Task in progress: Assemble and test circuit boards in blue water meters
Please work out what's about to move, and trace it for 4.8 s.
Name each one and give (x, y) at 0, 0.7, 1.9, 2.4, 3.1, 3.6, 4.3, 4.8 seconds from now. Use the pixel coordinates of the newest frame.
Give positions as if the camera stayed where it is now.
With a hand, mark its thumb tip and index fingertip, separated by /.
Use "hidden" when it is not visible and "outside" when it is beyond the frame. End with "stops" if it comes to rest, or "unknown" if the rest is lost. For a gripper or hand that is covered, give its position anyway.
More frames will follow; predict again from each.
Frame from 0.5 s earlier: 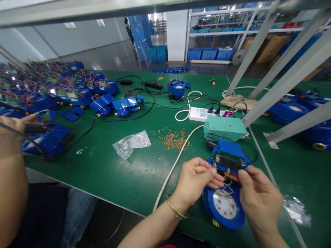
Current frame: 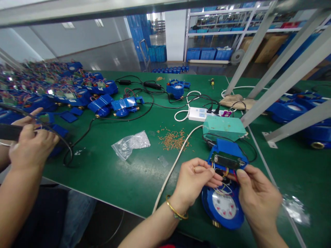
green LCD circuit board in blue housing: (227, 162) (227, 161) (226, 160) (225, 160) (223, 158) (221, 156) (222, 160) (220, 159)
left hand: (223, 168)/(211, 170) (224, 169)/(214, 172) (216, 164)/(213, 170) (219, 165)/(211, 169) (211, 164)/(206, 162) (215, 166)/(213, 142) (215, 169)/(219, 146) (216, 171)/(217, 148)
right hand: (237, 171)/(238, 169) (237, 169)/(237, 168) (236, 168)/(236, 167) (236, 167)/(236, 167) (233, 166)/(229, 165) (237, 163)/(228, 163) (245, 161)/(231, 154) (226, 177)/(221, 172)

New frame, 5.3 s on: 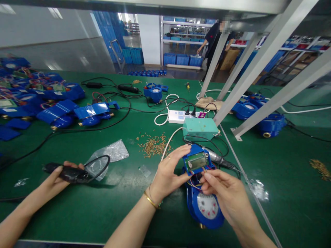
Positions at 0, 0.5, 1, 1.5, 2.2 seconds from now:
left hand: (194, 172)/(192, 151) (195, 173)/(190, 151) (196, 174)/(190, 150) (200, 179)/(196, 157) (206, 181)/(197, 158)
right hand: (204, 174)/(202, 174) (204, 174)/(202, 174) (202, 175)/(200, 176) (199, 175)/(200, 169) (199, 181)/(199, 176)

